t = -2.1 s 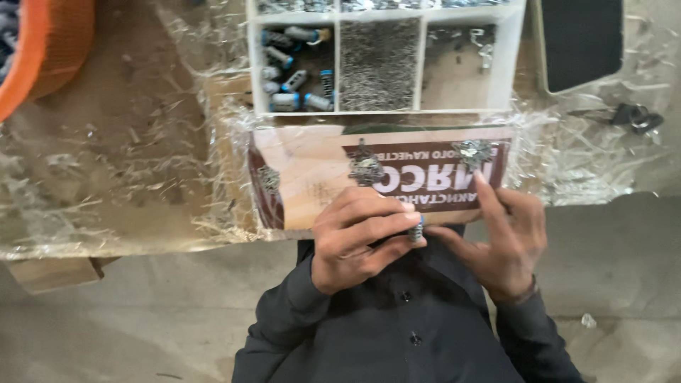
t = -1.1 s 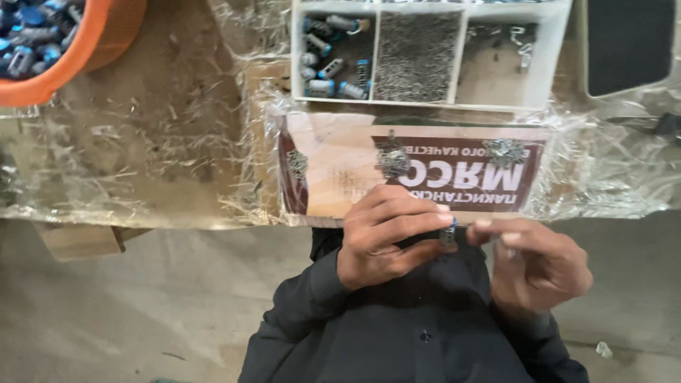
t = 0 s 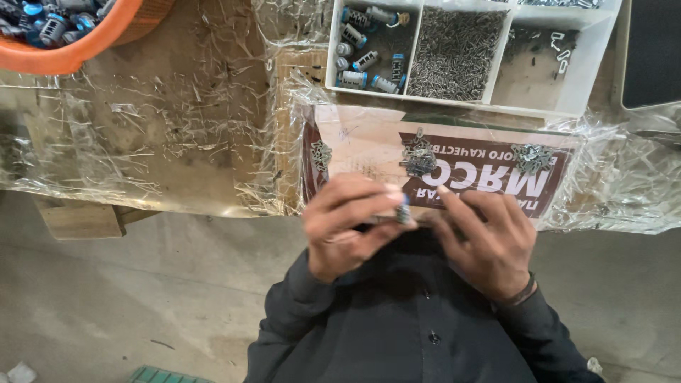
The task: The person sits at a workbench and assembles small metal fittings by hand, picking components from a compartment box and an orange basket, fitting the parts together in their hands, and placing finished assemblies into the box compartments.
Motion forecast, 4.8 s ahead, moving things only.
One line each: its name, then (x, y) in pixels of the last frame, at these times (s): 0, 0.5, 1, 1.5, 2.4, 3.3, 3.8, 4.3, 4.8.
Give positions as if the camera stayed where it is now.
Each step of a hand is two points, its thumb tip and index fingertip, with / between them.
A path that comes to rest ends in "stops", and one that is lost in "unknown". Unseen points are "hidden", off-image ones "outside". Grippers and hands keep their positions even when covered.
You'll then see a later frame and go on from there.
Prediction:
grey lock cylinder with blue cap: (403, 210) (402, 204) (427, 222) (449, 227) (422, 218) (445, 227) (445, 226) (350, 208) (325, 205)
left hand: (406, 224)/(396, 198) (407, 218)/(395, 192) (434, 236)/(424, 211) (441, 241)/(444, 213) (424, 233)/(416, 207) (438, 241)/(441, 213) (439, 239)/(445, 212) (367, 223)/(338, 197) (342, 215)/(308, 193)
right hand: (428, 217)/(445, 187) (441, 230)/(466, 195) (462, 254)/(470, 250) (464, 235)/(481, 236) (447, 224)/(463, 201) (458, 235)/(469, 231) (461, 229)/(484, 213) (388, 220)/(387, 189) (371, 213)/(385, 163)

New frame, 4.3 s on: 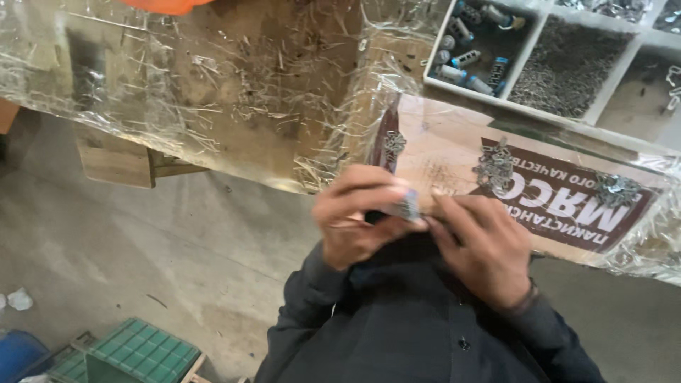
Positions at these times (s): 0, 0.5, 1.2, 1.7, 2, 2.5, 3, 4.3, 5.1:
grey lock cylinder with blue cap: (410, 205) (383, 197) (462, 240) (488, 245) (491, 245) (494, 243) (498, 241) (512, 254) (517, 253)
left hand: (422, 224)/(403, 192) (396, 211)/(371, 183) (466, 258)/(462, 223) (484, 255)/(492, 224) (485, 255)/(500, 228) (491, 259)/(501, 230) (495, 258)/(503, 230) (502, 269)/(519, 241) (496, 257)/(532, 245)
right hand: (433, 226)/(442, 195) (418, 216)/(447, 169) (489, 243)/(495, 226) (494, 252)/(509, 246) (495, 259)/(511, 244) (532, 244)/(577, 229) (531, 236)/(581, 226) (544, 252)/(556, 251) (511, 266)/(522, 248)

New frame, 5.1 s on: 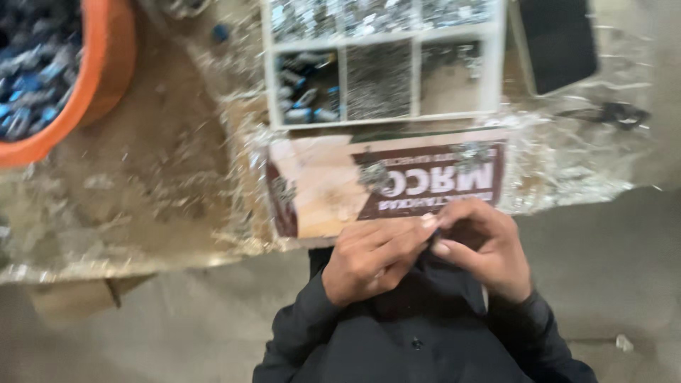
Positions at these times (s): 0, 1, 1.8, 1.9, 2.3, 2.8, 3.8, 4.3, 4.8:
grey lock cylinder with blue cap: (432, 234) (417, 220) (397, 217) (394, 219) (395, 217) hidden hidden hidden hidden
black-headed key: hidden (459, 211) (426, 211) (417, 215) (426, 210) hidden hidden hidden hidden
left hand: (415, 245)/(429, 225) (417, 230)/(416, 210) (395, 228)/(391, 212) (392, 229)/(386, 215) (395, 229)/(376, 200) (316, 217)/(317, 202) (363, 207)/(351, 193) (320, 178)/(335, 148) (300, 66)/(295, 68)
right hand: (437, 246)/(440, 227) (472, 212)/(475, 205) (433, 212)/(431, 199) (423, 219)/(418, 206) (430, 218)/(428, 199) (449, 166)/(452, 162) outside (606, 124)/(597, 130) (593, 109)/(615, 88)

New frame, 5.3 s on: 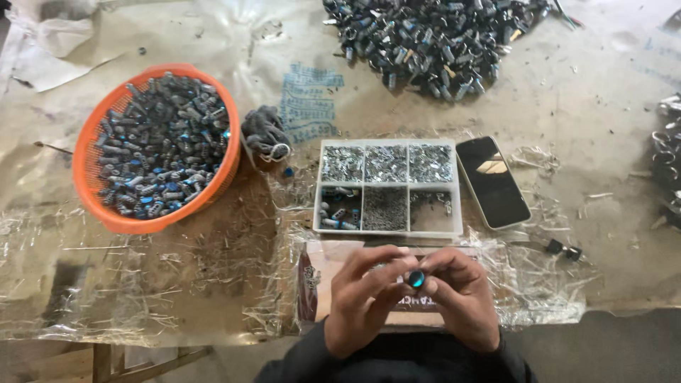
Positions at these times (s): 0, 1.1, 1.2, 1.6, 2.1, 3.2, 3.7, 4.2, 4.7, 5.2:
grey lock cylinder with blue cap: (415, 279) (380, 209) (386, 204) (385, 207) (382, 213) (385, 217) (386, 217) (381, 212) (380, 213) (384, 216)
left hand: (412, 289)/(414, 262) (383, 219)/(376, 190) (386, 220)/(377, 192) (386, 225)/(373, 202) (389, 226)/(375, 203) (391, 226)/(376, 208) (390, 228)/(375, 208) (383, 225)/(371, 205) stops
right hand: (423, 280)/(420, 268) (392, 211)/(397, 204) (395, 200)/(401, 199) (393, 204)/(399, 198) (399, 199)/(401, 197) (394, 217)/(396, 214) (394, 217)/(397, 215) (390, 206)/(396, 199) (390, 197)/(394, 194) (393, 214)/(394, 211)

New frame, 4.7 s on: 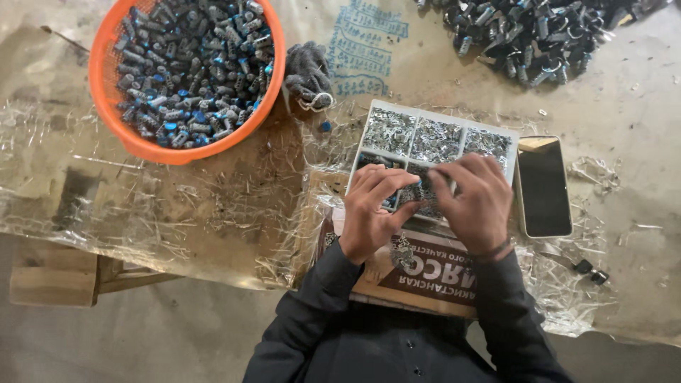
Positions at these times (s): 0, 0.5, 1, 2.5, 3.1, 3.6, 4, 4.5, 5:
right hand: (430, 174)/(435, 171) (430, 193)/(431, 189) (430, 194)/(430, 187) (438, 179)/(441, 173) (435, 191)/(434, 185) (444, 192)/(442, 185) (440, 192)/(445, 182) (434, 197)/(440, 185) (443, 193)/(440, 187)

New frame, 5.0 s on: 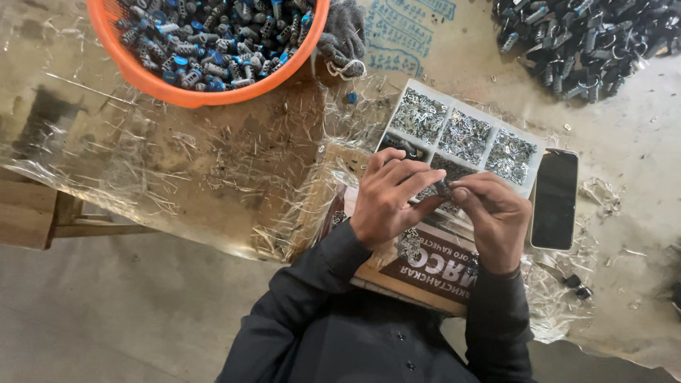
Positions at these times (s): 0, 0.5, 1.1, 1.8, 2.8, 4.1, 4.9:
grey lock cylinder with blue cap: (444, 186) (435, 192) (437, 225) (312, 241) (415, 305) (429, 314) (426, 316)
left hand: (441, 196)/(442, 172) (429, 199)/(438, 175) (437, 233)/(443, 209) (322, 253)/(299, 230) (411, 320)/(414, 288) (422, 328)/(434, 300) (418, 324)/(434, 299)
right hand: (456, 190)/(454, 184) (442, 199)/(444, 190) (444, 236)/(450, 214) (348, 284)/(359, 247) (419, 301)/(430, 303) (428, 326)/(440, 320) (431, 317)/(442, 315)

